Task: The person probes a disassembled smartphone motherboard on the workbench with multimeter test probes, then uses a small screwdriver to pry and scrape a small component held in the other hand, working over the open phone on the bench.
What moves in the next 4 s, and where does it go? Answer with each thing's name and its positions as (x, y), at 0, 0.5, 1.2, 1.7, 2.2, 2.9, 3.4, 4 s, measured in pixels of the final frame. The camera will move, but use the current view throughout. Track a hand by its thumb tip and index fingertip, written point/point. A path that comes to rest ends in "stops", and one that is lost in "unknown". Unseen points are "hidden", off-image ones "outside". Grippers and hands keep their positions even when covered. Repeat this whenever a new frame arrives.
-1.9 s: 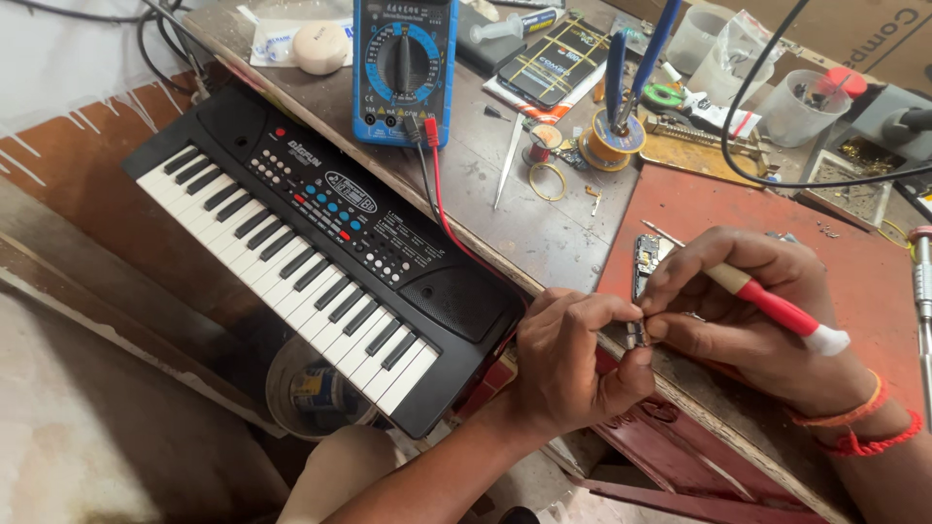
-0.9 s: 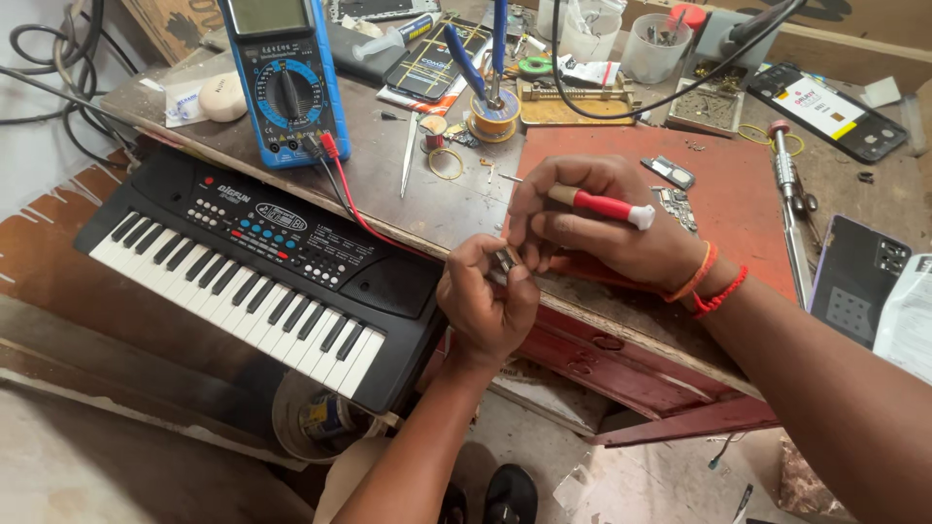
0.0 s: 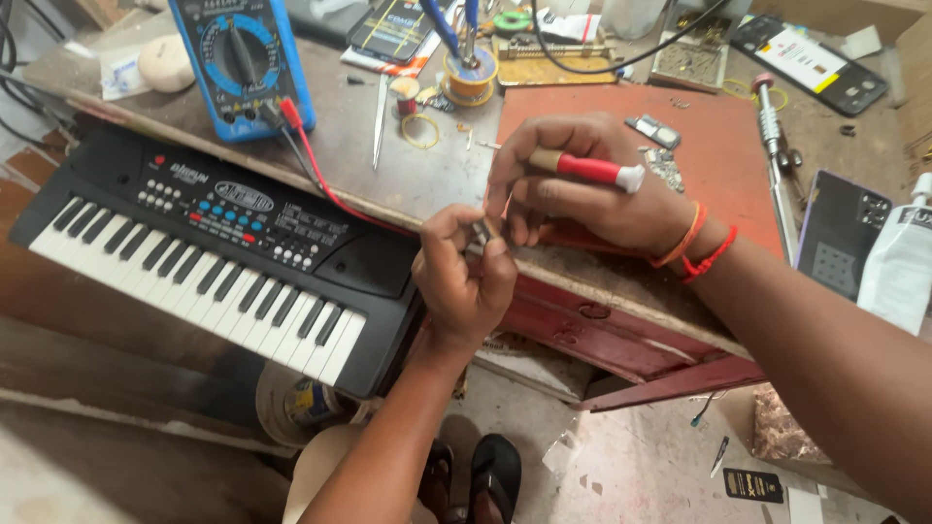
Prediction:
red and white screwdriver: (562, 163) (573, 149) (586, 162) (586, 182) (589, 185) (593, 188) (592, 187) (589, 175)
right hand: (524, 192)/(504, 189) (536, 154)/(494, 162) (544, 186)/(541, 180) (546, 210)/(555, 203) (549, 212)/(562, 209) (550, 216)/(567, 213) (548, 216)/(564, 212) (549, 197)/(546, 189)

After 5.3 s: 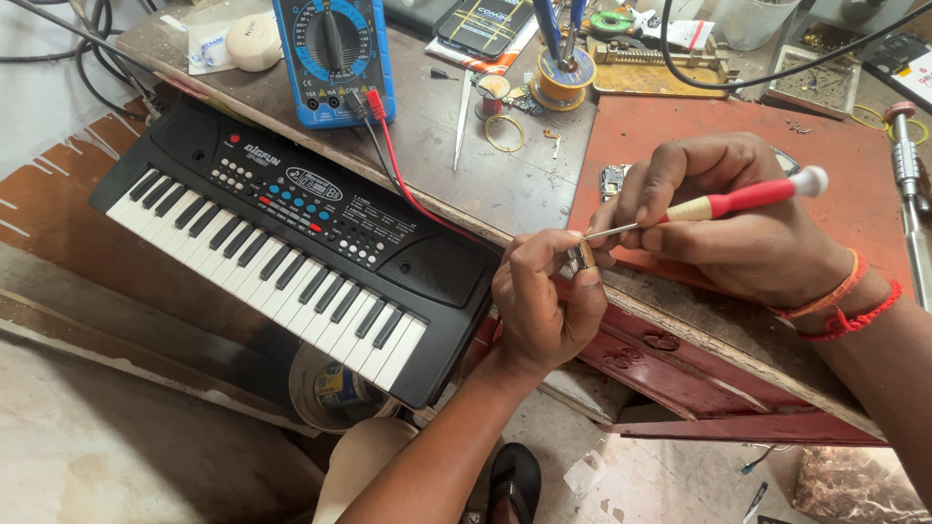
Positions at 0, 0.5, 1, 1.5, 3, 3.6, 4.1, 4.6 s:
red and white screwdriver: (708, 208) (710, 201) (708, 209) (708, 209) (708, 211) (708, 210) (708, 201) (688, 216)
right hand: (659, 235)/(664, 233) (660, 224)/(667, 222) (649, 239)/(669, 234) (649, 239)/(668, 236) (646, 241)/(668, 238) (648, 240)/(669, 234) (644, 226)/(659, 220) (642, 242)/(639, 228)

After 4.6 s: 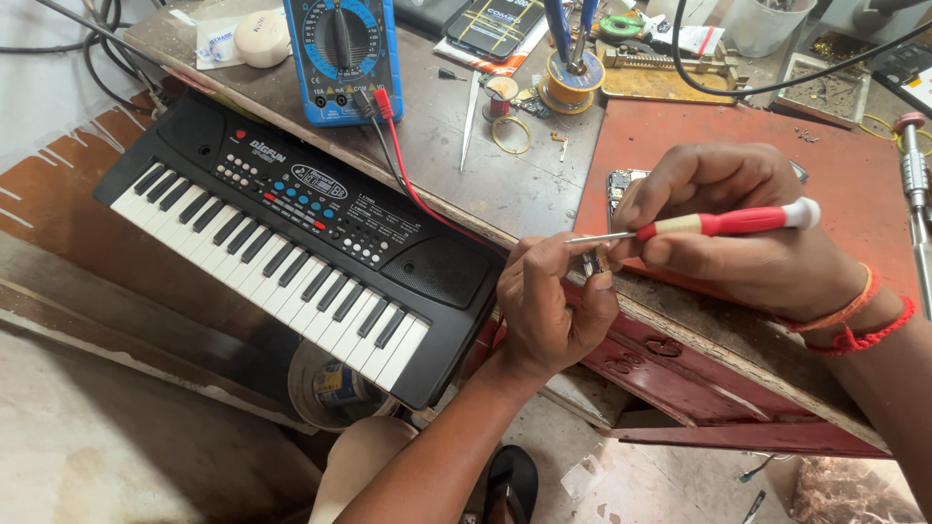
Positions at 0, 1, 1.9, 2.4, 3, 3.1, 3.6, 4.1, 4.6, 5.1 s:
red and white screwdriver: (699, 224) (704, 217) (737, 215) (732, 226) (732, 227) (731, 226) (740, 229) (738, 233) (748, 211) (751, 210)
right hand: (651, 249)/(649, 235) (653, 247)/(659, 241) (682, 235)/(692, 232) (660, 244)/(691, 237) (657, 242)/(689, 236) (656, 238)/(687, 234) (664, 245)/(695, 242) (663, 249)/(698, 249) (679, 228)/(704, 232) (688, 233)/(712, 234)

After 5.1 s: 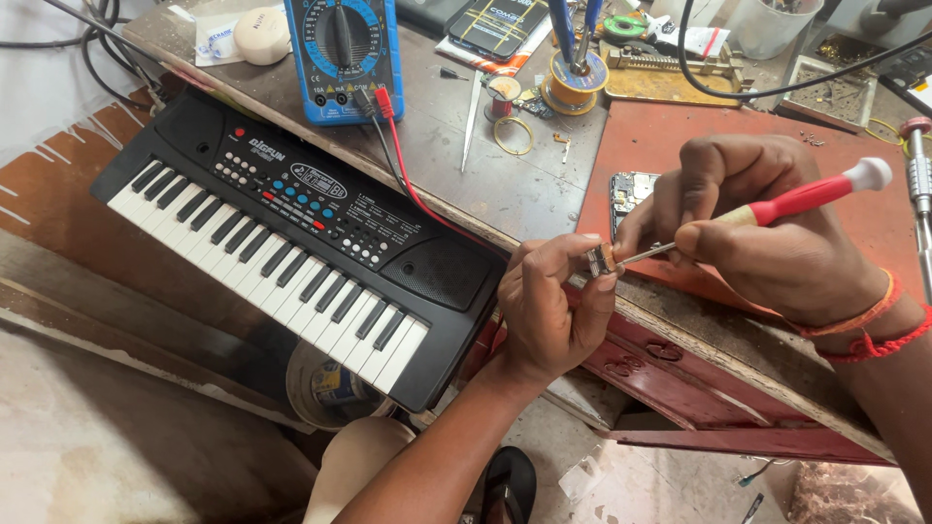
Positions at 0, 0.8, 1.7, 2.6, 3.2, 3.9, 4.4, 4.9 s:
red and white screwdriver: (751, 215) (742, 204) (709, 196) (704, 197) (710, 196) (725, 220) (722, 229) (718, 227)
small phone camera module: (599, 261) (609, 268) (615, 264) (614, 270) (617, 267) (580, 275) stops
left hand: (612, 273)/(586, 242) (623, 281)/(594, 263) (636, 283)/(602, 236) (640, 293)/(592, 253) (643, 287)/(601, 252) (598, 292)/(577, 248) stops
right hand: (688, 238)/(712, 239) (704, 216)/(686, 203) (637, 244)/(636, 202) (640, 256)/(633, 204) (648, 252)/(637, 196) (682, 238)/(682, 230) (673, 247)/(685, 249) (668, 246)/(677, 247)

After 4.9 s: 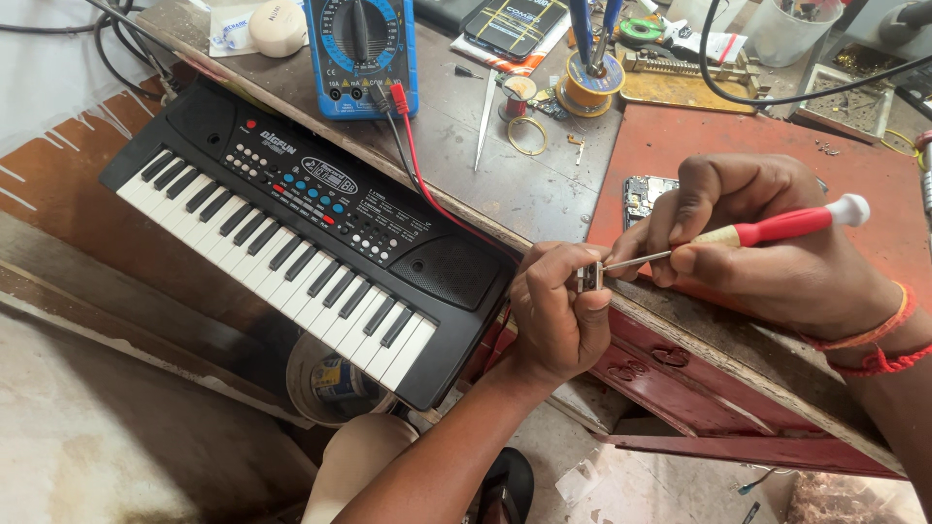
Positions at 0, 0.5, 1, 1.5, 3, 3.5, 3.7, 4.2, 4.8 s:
red and white screwdriver: (735, 236) (733, 242) (735, 237) (734, 235) (737, 237) (738, 235) (745, 220) (709, 253) (748, 186)
small phone camera module: (588, 277) (588, 275) (588, 275) (589, 274) (588, 275) (589, 276) (597, 275) (604, 275) (611, 271)
left hand: (610, 292)/(588, 255) (610, 289)/(590, 254) (608, 290)/(589, 254) (609, 289)/(589, 254) (608, 290)/(588, 254) (608, 288)/(589, 251) (618, 290)/(597, 259) (626, 291)/(597, 255) (632, 290)/(599, 256)
right hand: (683, 254)/(692, 255) (680, 262)/(696, 259) (680, 258)/(695, 257) (681, 256)/(692, 255) (683, 252)/(695, 254) (686, 253)/(696, 253) (691, 242)/(703, 237) (670, 282)/(668, 265) (720, 207)/(706, 180)

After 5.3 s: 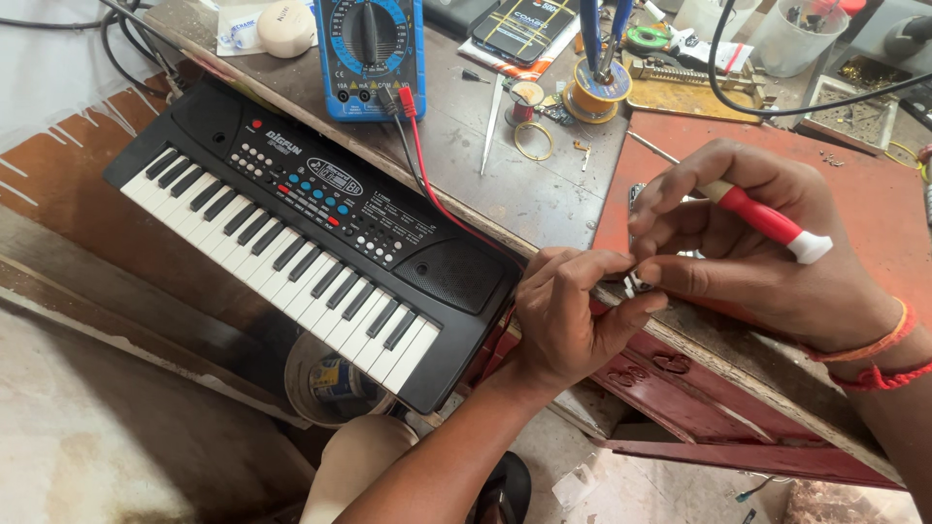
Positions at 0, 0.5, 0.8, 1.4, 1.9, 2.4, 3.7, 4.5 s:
red and white screwdriver: (731, 196) (725, 195) (724, 194) (725, 193) (722, 195) (748, 175) (741, 235) (745, 231)
left hand: (668, 304)/(618, 262) (658, 293)/(622, 260) (664, 295)/(626, 257) (658, 289)/(625, 257) (665, 291)/(628, 262) (655, 284)/(621, 260) (636, 288)/(607, 261) (639, 289)/(610, 258)
right hand: (660, 269)/(668, 208) (664, 251)/(661, 213) (662, 258)/(659, 204) (666, 256)/(662, 202) (662, 252)/(658, 203) (728, 163)/(662, 166) (701, 256)/(708, 255) (703, 252)/(714, 249)

